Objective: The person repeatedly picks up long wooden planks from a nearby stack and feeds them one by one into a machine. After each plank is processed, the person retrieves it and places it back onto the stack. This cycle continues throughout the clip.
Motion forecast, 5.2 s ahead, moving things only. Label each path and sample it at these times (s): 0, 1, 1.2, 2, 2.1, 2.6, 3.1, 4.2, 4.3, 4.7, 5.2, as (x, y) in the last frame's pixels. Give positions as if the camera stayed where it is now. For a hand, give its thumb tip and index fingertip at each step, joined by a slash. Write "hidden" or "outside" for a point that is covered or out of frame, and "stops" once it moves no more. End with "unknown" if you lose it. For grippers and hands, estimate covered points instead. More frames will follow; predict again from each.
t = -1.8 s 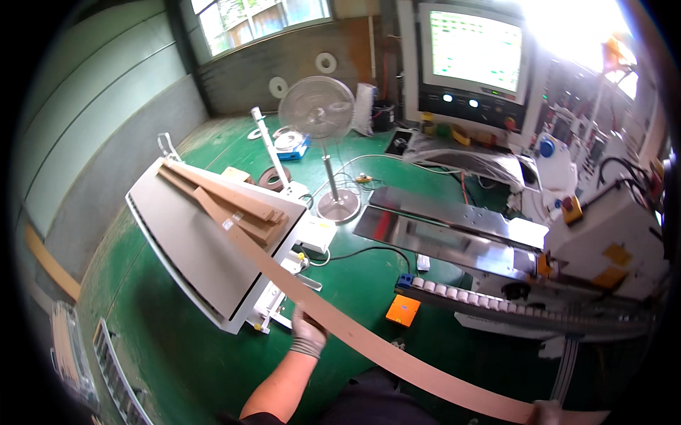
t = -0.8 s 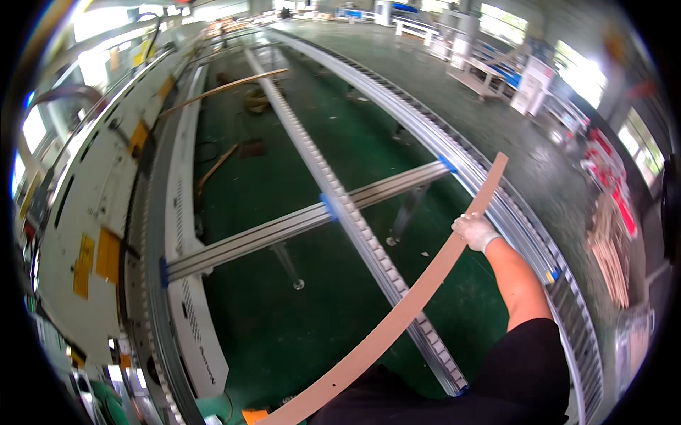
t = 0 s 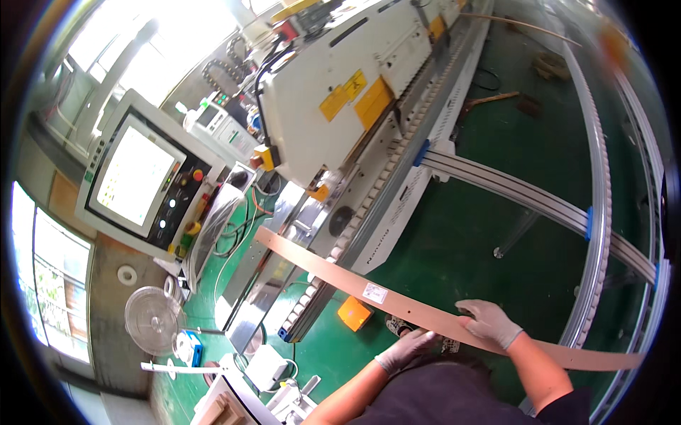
long narrow wooden plank: (436, 320) (402, 278) (389, 272) (397, 241) (399, 235) (428, 195) (457, 154) hidden hidden hidden hidden
left hand: (431, 332)/(441, 333) (330, 243)/(343, 252) (325, 241)/(334, 249) (343, 224)/(354, 234) (345, 217)/(357, 226) (359, 171)/(368, 174) (391, 146)/(396, 157) (265, 399)/(262, 407) (249, 419)/(257, 422) (246, 419)/(255, 423) (246, 406)/outside
right hand: (462, 320)/(462, 307) (444, 293)/(458, 301) (419, 282)/(435, 288) (429, 254)/(447, 264) (433, 248)/(450, 258) (459, 208)/(468, 216) (466, 153)/(469, 151) (320, 299)/(318, 293) (313, 310)/(310, 304) (308, 313)/(316, 301) (303, 313)/(313, 301)

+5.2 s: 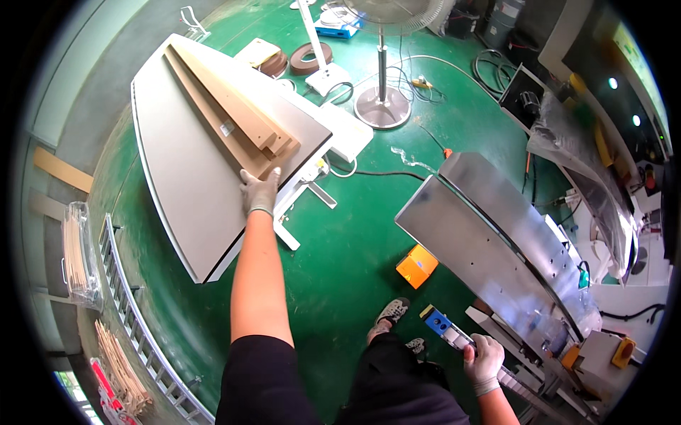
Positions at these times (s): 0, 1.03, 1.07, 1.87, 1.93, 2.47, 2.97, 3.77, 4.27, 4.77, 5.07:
long narrow wooden plank: (231, 106) (195, 85) (196, 82) (197, 79) (196, 81) (189, 108) (211, 144) (191, 302) (184, 283) (333, 371) (405, 397)
stack of wooden planks: (223, 117) (192, 97) (193, 96) (197, 95) (196, 97) (183, 126) (201, 157) (203, 174) stops
left hand: (272, 172)/(237, 172) (275, 164)/(278, 136) (272, 162)/(277, 132) (261, 160)/(265, 137) (261, 163)/(266, 140) (287, 240)/(299, 217) (294, 276)/(324, 250) (270, 321)/(290, 310) (278, 349)/(313, 345) (351, 406)/(362, 404) outside
right hand: (463, 347)/(472, 342) (466, 316)/(465, 328) (459, 311)/(459, 324) (334, 268)/(335, 276) (334, 256)/(333, 263) (340, 240)/(317, 235) (363, 290)/(342, 276) (294, 387)/(320, 389) outside outside outside

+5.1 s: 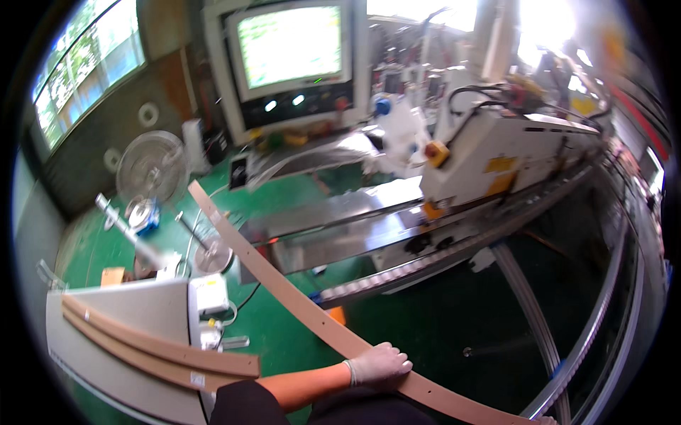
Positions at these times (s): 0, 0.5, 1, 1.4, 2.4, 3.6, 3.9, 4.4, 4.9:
long narrow wooden plank: (346, 342) (449, 401) (430, 391) (444, 367) (445, 327) (451, 344) (463, 334) (489, 296) (624, 249)
left hand: (398, 372)/(399, 368) (454, 399)/(454, 392) (424, 356)/(436, 343) (445, 357)/(460, 338) (395, 250)/(397, 257) (411, 252)/(412, 263) (425, 245)/(429, 255) (455, 224)/(458, 232) (457, 262)/(456, 247)
right hand: outside/(542, 419) outside outside (472, 376)/(479, 365) (457, 323)/(463, 341) (465, 328)/(467, 343) (479, 322)/(480, 332) (504, 300)/(504, 306) (472, 247)/(475, 235)

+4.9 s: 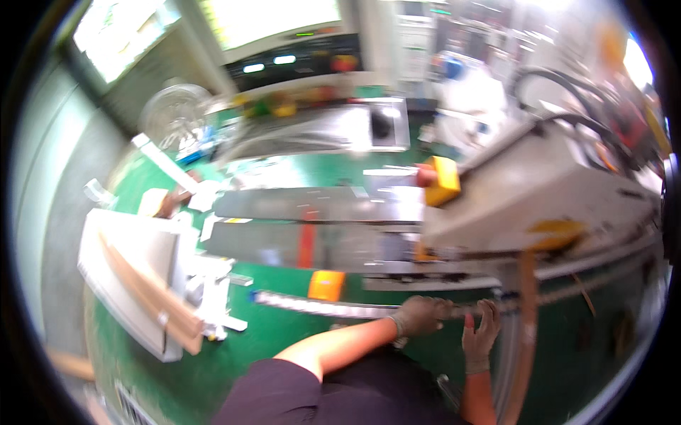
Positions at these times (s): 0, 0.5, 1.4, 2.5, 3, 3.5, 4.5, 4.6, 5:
long narrow wooden plank: hidden (130, 288) (137, 300) (295, 404) outside (370, 414) (362, 378) (362, 373) (368, 360)
left hand: (440, 326)/(453, 306) (205, 313)/(192, 313) (229, 340)/(237, 337) (279, 351)/(298, 352) (357, 405)/(368, 412) (369, 398)/(378, 399) (368, 272)/(366, 277) (369, 270)/(371, 278) (375, 280)/(376, 289)
right hand: (468, 319)/(482, 306) (359, 314)/(367, 298) (326, 323)/(331, 306) outside outside outside (376, 394)/(382, 398) (377, 397)/(383, 402) (378, 400)/(377, 411)

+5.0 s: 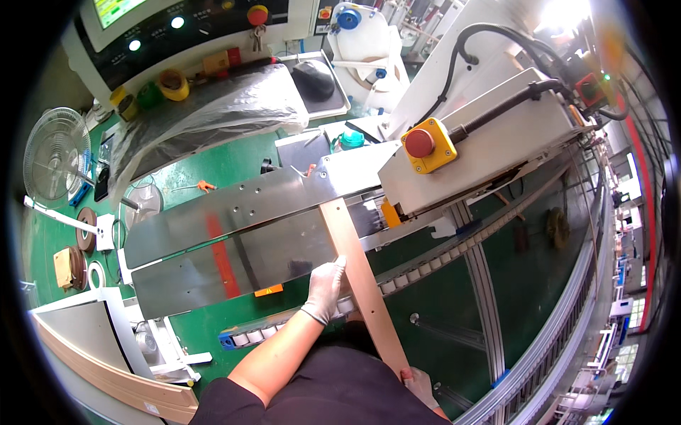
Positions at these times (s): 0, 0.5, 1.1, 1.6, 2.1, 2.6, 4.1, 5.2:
long narrow wooden plank: (387, 345) (397, 331) (437, 303) (483, 293) (599, 256) stops
long narrow wooden plank: hidden hidden hidden hidden hidden (119, 389) (89, 386) outside
left hand: (341, 263)/(344, 271) (355, 262)/(358, 273) (414, 243)/(410, 239) (449, 208)/(448, 214) (368, 286)/(360, 277) (203, 396)/(181, 398) (192, 382)/(181, 363) (287, 424)/(287, 416)
right hand: (402, 369)/(404, 377) (417, 365)/(416, 376) (451, 344)/(448, 346) (484, 307)/(479, 308) (427, 271)/(429, 258) (333, 303)/(333, 287) (293, 321)/(302, 305) (516, 361)/(518, 356)

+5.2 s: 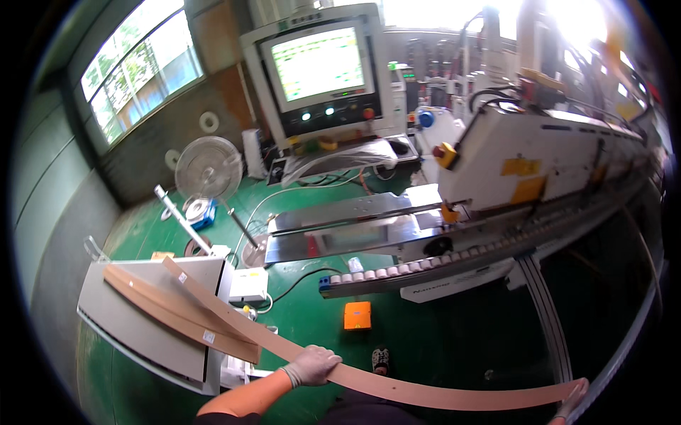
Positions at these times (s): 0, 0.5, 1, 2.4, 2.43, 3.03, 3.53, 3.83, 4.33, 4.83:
long narrow wooden plank: (335, 372) (437, 424) outside (468, 345) (465, 337) (446, 295) (448, 280) (460, 279) (491, 271) (541, 253)
left hand: (339, 370)/(345, 359) (435, 413)/(441, 407) outside (459, 318)/(459, 305) (451, 302)/(449, 288) (423, 251)/(425, 256) (426, 256)/(430, 261) (436, 252)/(441, 261) (464, 239)/(469, 247) (498, 224)/(500, 231)

